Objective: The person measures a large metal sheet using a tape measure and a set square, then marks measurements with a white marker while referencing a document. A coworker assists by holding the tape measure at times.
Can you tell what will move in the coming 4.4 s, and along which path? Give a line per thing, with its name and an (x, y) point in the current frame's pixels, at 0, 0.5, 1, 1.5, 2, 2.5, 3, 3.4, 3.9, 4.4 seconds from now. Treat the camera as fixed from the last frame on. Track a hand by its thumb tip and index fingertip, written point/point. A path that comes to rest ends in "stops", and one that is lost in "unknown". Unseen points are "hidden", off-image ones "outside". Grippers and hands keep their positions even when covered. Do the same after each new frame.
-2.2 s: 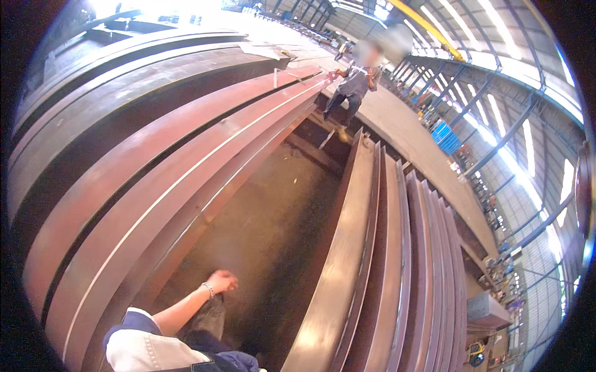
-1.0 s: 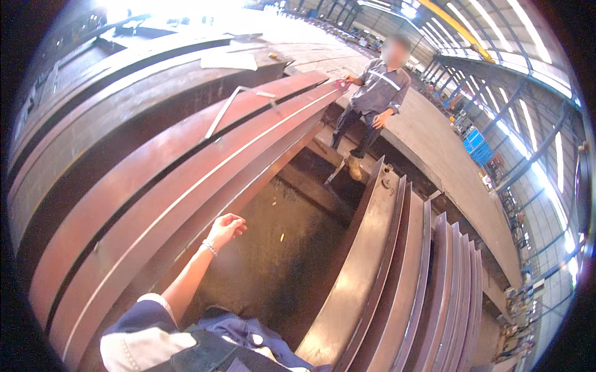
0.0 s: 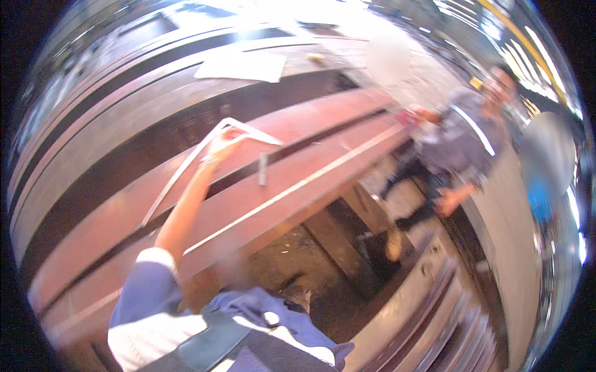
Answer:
white chalk marker stick: hidden (251, 143) (245, 157) (242, 159) (312, 133) (356, 174) (351, 172) (376, 171) (389, 184) (392, 189)
left hand: (241, 147)/(237, 142) (242, 131)/(222, 131) (233, 151)/(227, 154) (231, 149)/(226, 152) (302, 123)/(300, 126) (347, 164)/(343, 160) (344, 171)/(344, 161) (320, 126)/(313, 123) (263, 86)/(264, 95) (263, 89)/(267, 90)
right hand: (311, 336)/(309, 337) (383, 258)/(380, 260) (384, 207)/(382, 207) (378, 167)/(374, 169) (355, 150)/(352, 152) (359, 173)/(356, 171) (359, 172)/(351, 159) (375, 165)/(372, 159) (385, 175)/(383, 176) (387, 178)/(385, 179)

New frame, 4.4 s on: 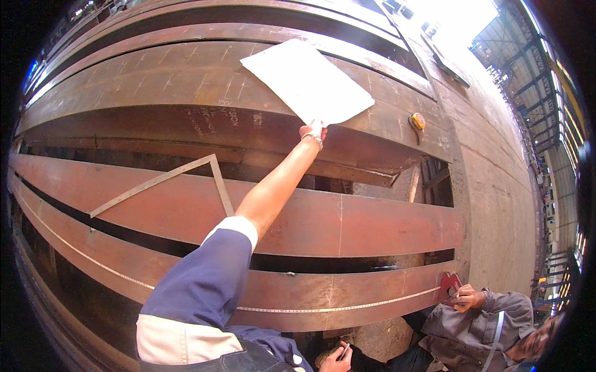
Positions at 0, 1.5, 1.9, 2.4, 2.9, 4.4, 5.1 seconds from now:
white chalk marker stick: (344, 352) (356, 303) (423, 329) (396, 335) (389, 320) (359, 304) (361, 308)
stack of paper drawings: (307, 82) (311, 240) (303, 241) (301, 236) (315, 260) (309, 243) (310, 241)
single paper drawing sheet: hidden (311, 248) (415, 261) (402, 270) (381, 258) hidden hidden
left hand: (318, 119)/(323, 123) (301, 322)/(296, 330) (260, 209)/(246, 187) (255, 196)/(249, 180) (236, 75)/(240, 65) (323, 174)/(322, 148) (268, 174)/(262, 164)
right hand: (344, 348)/(344, 344) (353, 304)/(355, 305) (419, 323)/(419, 318) (391, 330)/(391, 325) (382, 316)/(383, 311) (350, 298)/(356, 296) (354, 300)/(362, 297)

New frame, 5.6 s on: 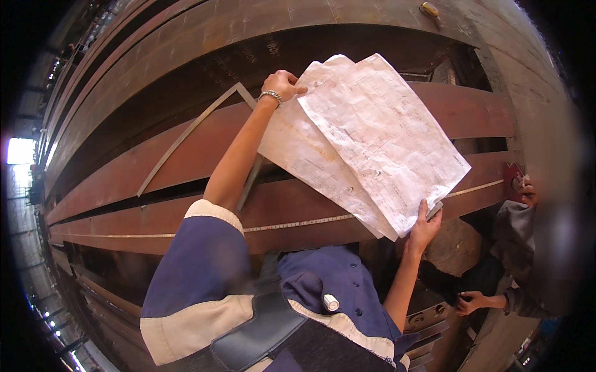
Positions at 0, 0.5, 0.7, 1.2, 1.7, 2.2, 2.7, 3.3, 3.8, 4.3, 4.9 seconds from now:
white chalk marker stick: (434, 210) (428, 209) (427, 204) (481, 177) (466, 192) (462, 195) (467, 177) (472, 155) (455, 216) (438, 240) (436, 235)
stack of paper drawings: (371, 147) (374, 139) (366, 137) (399, 80) (391, 108) (389, 119) (398, 100) (381, 115) (377, 114) stops
left hand: (306, 91)/(294, 83) (328, 80)/(315, 81) (327, 89)/(326, 84) (315, 69)/(318, 43) (318, 98)/(321, 74) (322, 103)/(318, 81) (323, 108)/(318, 100) (327, 129)/(319, 117) (310, 133)/(279, 101) (285, 172)/(274, 159) (264, 227)/(259, 224)
right hand: (426, 200)/(432, 195) (418, 202)/(422, 199) (415, 194)/(423, 193) (471, 163)/(479, 156) (455, 180)/(464, 168) (450, 182)/(456, 175) (450, 179)/(456, 171) (464, 150)/(470, 150) (452, 212)/(440, 210) (453, 231)/(436, 236) (441, 228)/(432, 230)

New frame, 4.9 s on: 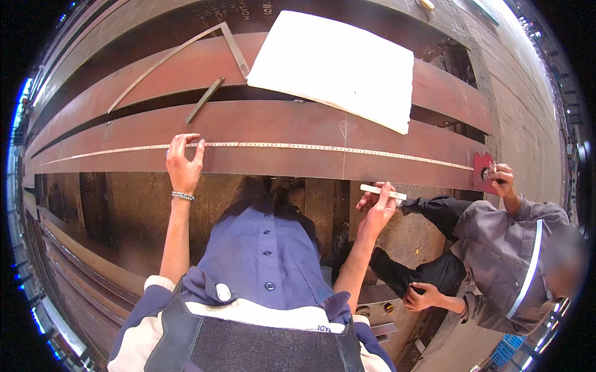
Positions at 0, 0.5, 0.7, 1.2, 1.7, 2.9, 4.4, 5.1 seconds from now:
white chalk marker stick: (383, 193) (367, 182) (364, 180) (355, 152) (355, 115) (304, 107) (231, 123) (229, 123)
left hand: (201, 142)/(196, 137) (193, 152)/(191, 150) (186, 156)/(183, 152) (197, 151)/(194, 146) (194, 114)/(191, 106) (195, 153)/(187, 142) (210, 169)/(206, 148) (211, 169)/(206, 147)
right hand: (389, 185)/(379, 187) (365, 173)/(364, 175) (362, 172)/(359, 171) (343, 146)/(347, 145) (342, 112)/(341, 111) (285, 113)/(286, 114) (224, 132)/(227, 135) (221, 134)/(225, 136)

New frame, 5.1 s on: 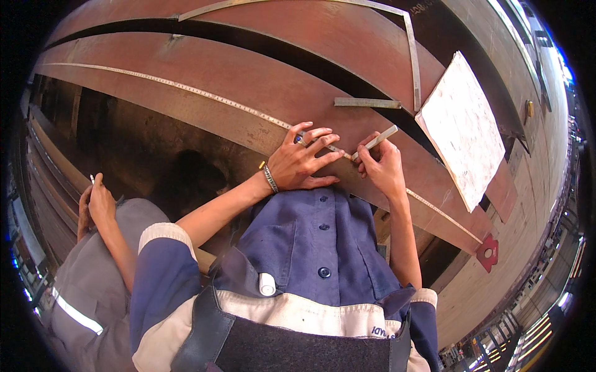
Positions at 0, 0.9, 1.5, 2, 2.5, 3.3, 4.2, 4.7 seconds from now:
white chalk marker stick: (375, 142) (378, 145) (375, 145) (396, 146) (370, 148) (367, 159) (401, 195) (386, 237)
left hand: (334, 178)/(340, 154) (334, 176)/(341, 153) (336, 175)/(339, 152) (334, 174)/(339, 154) (336, 173)/(339, 152) (333, 175)/(339, 152) (316, 154)/(317, 136) (201, 145)/(199, 144)
right hand: (361, 146)/(363, 151) (363, 147)/(363, 151) (360, 148)/(361, 151) (391, 139)/(381, 148) (367, 153)/(377, 145) (368, 163)/(372, 159) (400, 203)/(393, 193) (389, 233)/(386, 232)

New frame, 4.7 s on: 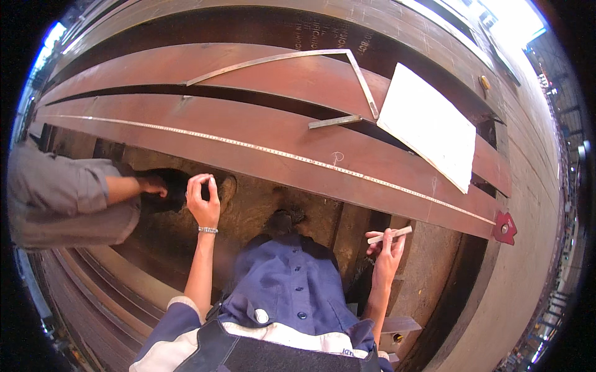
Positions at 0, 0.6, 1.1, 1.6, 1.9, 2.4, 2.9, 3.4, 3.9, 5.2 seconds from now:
white chalk marker stick: (389, 235) (335, 196) (336, 183) (341, 192) (354, 188) (359, 193) (354, 187) (377, 173) (409, 136) (209, 127)
single paper drawing sheet: hidden hidden hidden hidden hidden hidden hidden hidden (431, 122) (295, 93)
left hand: (211, 179)/(209, 179) (218, 258)/(218, 260) (215, 260)/(215, 264) (184, 226)/(186, 228) (197, 238)/(200, 239) (190, 235)/(193, 237) (194, 237)/(197, 239) (201, 236)/(204, 239) (205, 230)/(212, 231) (284, 144)/(264, 134)
right hand: (391, 229)/(388, 231) (334, 206)/(341, 194) (338, 190)/(342, 182) (347, 195)/(349, 189) (357, 192)/(359, 188) (364, 197)/(366, 191) (360, 192)/(362, 186) (377, 183)/(379, 182) (396, 139)/(408, 139) (218, 126)/(222, 119)

